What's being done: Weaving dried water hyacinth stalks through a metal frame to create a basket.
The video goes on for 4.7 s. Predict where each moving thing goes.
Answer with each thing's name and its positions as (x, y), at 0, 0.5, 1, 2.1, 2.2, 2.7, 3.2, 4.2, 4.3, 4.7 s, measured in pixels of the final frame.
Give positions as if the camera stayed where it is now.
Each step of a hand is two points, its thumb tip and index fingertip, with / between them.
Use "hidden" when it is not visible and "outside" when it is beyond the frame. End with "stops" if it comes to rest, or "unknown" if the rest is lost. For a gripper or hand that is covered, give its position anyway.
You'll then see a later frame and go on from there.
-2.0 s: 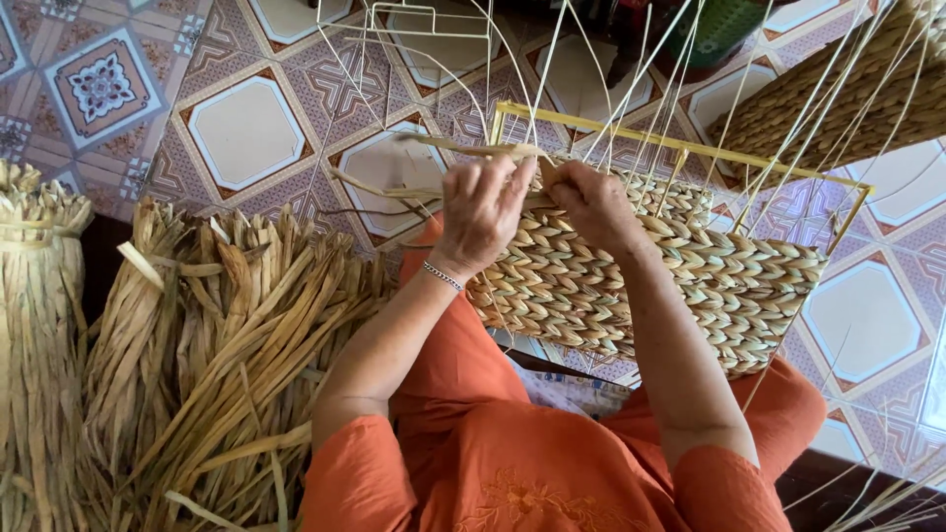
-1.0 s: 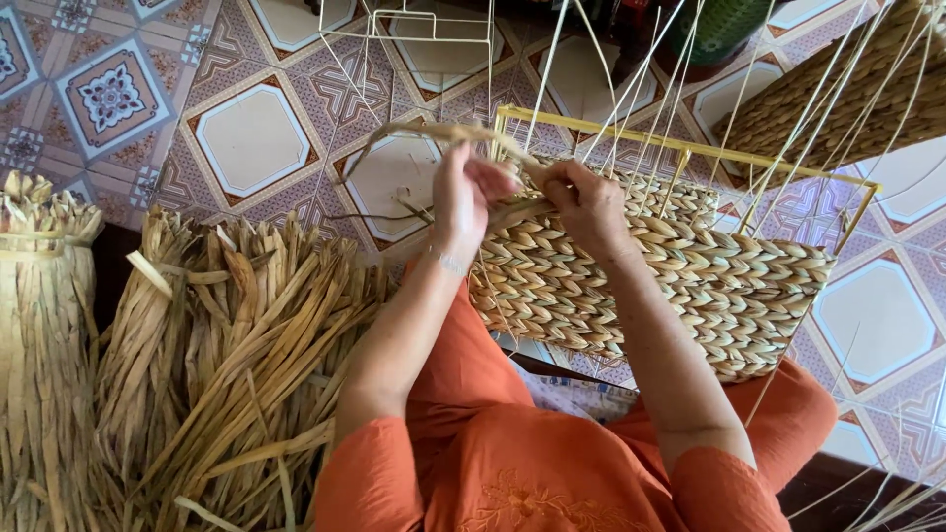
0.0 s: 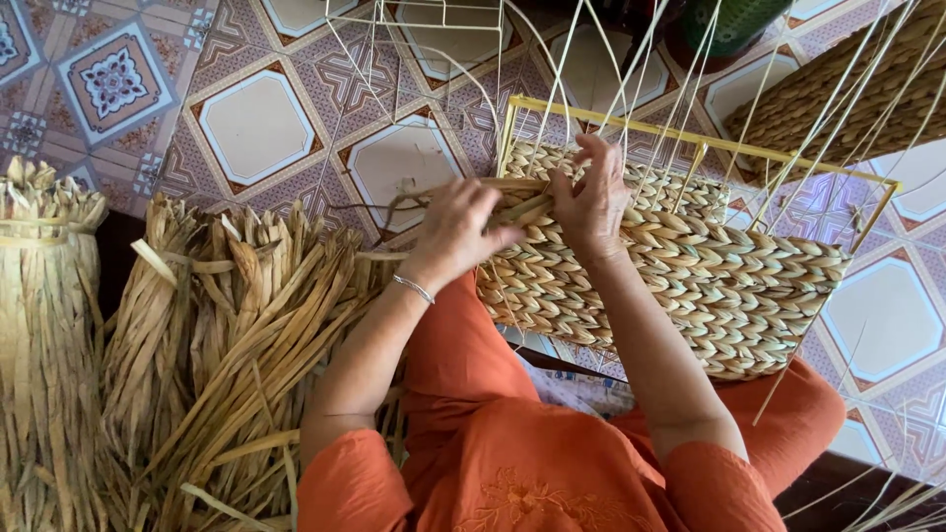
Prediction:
dried water hyacinth stalk: hidden hidden (516, 88) (469, 181) (460, 180) (468, 61) (517, 82) hidden hidden hidden
dried water hyacinth stalk: hidden hidden hidden hidden hidden hidden hidden (542, 93) (507, 115) (439, 119)
left hand: (512, 228)/(493, 199) (502, 151)/(501, 138) (528, 160)/(529, 155) (490, 201)/(472, 191) (490, 235)/(474, 220) (497, 163)/(494, 159) (483, 170)/(474, 179) (456, 139)/(460, 146) (435, 137)/(446, 148) (412, 126)/(437, 144)
right hand: (562, 163)/(574, 147) (533, 188)/(529, 177) (546, 184)/(549, 179) (542, 160)/(547, 156) (536, 161)/(527, 166) (528, 169)/(532, 163) (528, 160)/(528, 136) (521, 183)/(517, 170) (519, 183)/(511, 168) (505, 197)/(483, 177)

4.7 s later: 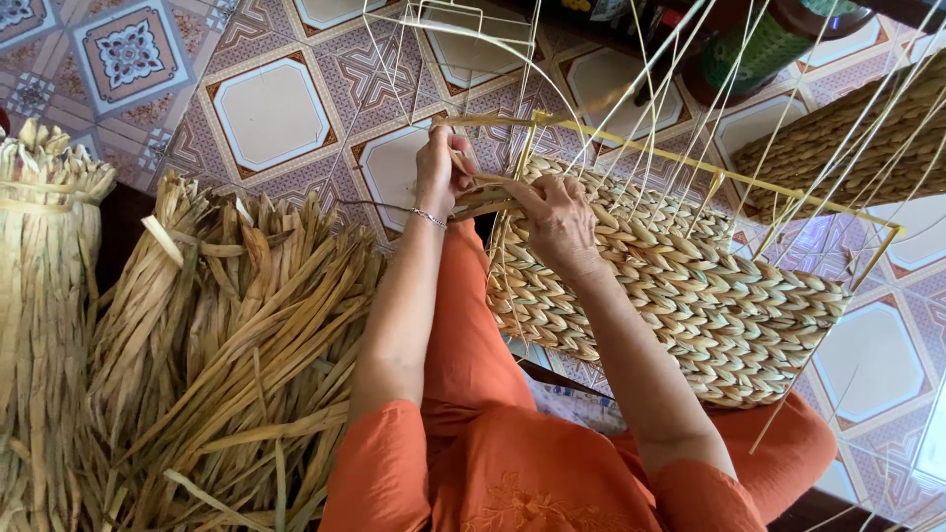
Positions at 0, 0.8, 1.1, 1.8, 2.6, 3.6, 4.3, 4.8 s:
dried water hyacinth stalk: (466, 123) (452, 116) (474, 230) (611, 259) (606, 257) (562, 248) hidden hidden
dried water hyacinth stalk: hidden hidden hidden (451, 157) (446, 164) hidden (447, 160) (440, 177)
left hand: (439, 127)/(461, 147) (432, 93)/(447, 97) (549, 234)/(559, 217) (517, 202)/(502, 183) (495, 187)/(492, 184) (529, 200)/(534, 177) (508, 182)/(512, 178) (504, 179)/(509, 180)
right hand: (527, 204)/(508, 183) (529, 209)/(507, 195) (566, 169)/(550, 189) (572, 206)/(577, 205) (573, 202)/(578, 206) (546, 173)/(559, 167) (551, 172)/(560, 160) (565, 181)/(589, 171)

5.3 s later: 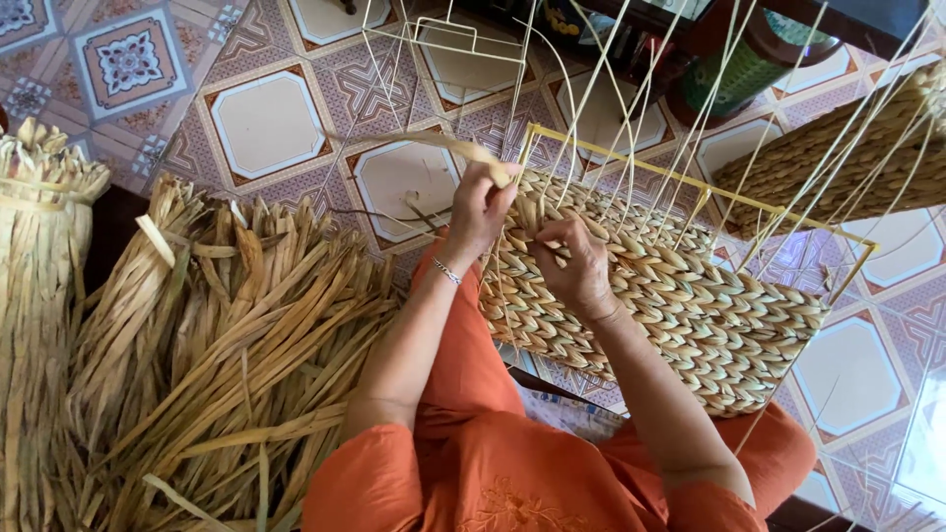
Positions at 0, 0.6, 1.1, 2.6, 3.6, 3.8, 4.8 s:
dried water hyacinth stalk: (443, 143) (458, 205) (489, 309) hidden hidden hidden hidden
left hand: (510, 180)/(509, 171) (534, 186)/(527, 168) (552, 195)/(546, 189) (552, 217)/(575, 204) (573, 195)/(571, 181) (587, 184)/(586, 163) (363, 229)/(359, 226)
right hand: (539, 238)/(548, 233) (553, 209)/(574, 181) (549, 227)/(551, 207) (592, 196)/(586, 198) (591, 205)/(608, 213) (607, 217)/(623, 225) (628, 223)/(639, 221)

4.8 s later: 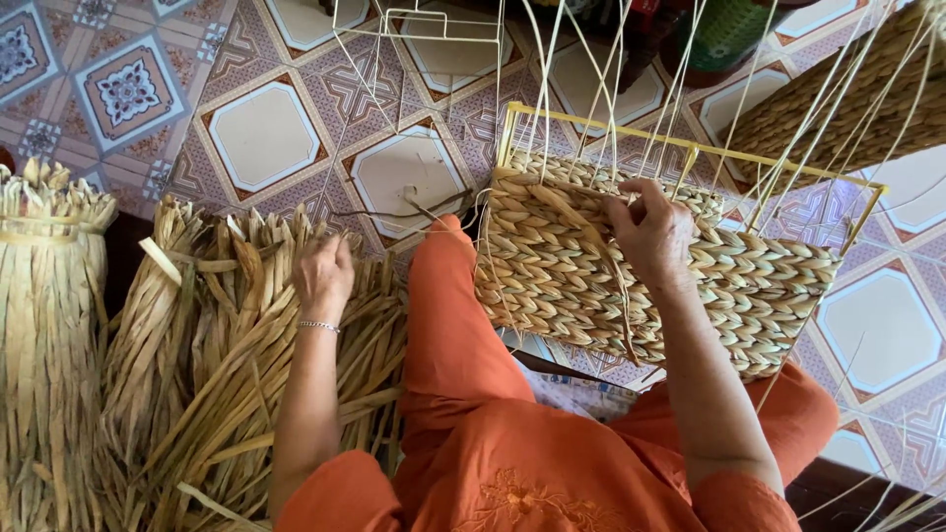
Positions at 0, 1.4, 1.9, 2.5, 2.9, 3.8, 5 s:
dried water hyacinth stalk: hidden (661, 239) (660, 245) (645, 254) (624, 280) (602, 265) hidden
left hand: (349, 233)/(346, 230) (542, 185)/(537, 180) (545, 173)/(542, 158) (555, 179)/(564, 180) (582, 213)/(564, 196) (564, 151)/(559, 158) (572, 197)/(595, 185)
right hand: (613, 197)/(623, 193) (579, 179)/(590, 188) (565, 189)/(578, 189) (633, 189)/(637, 193) (644, 155)/(651, 170) (643, 228)/(637, 229) (618, 198)/(615, 199)

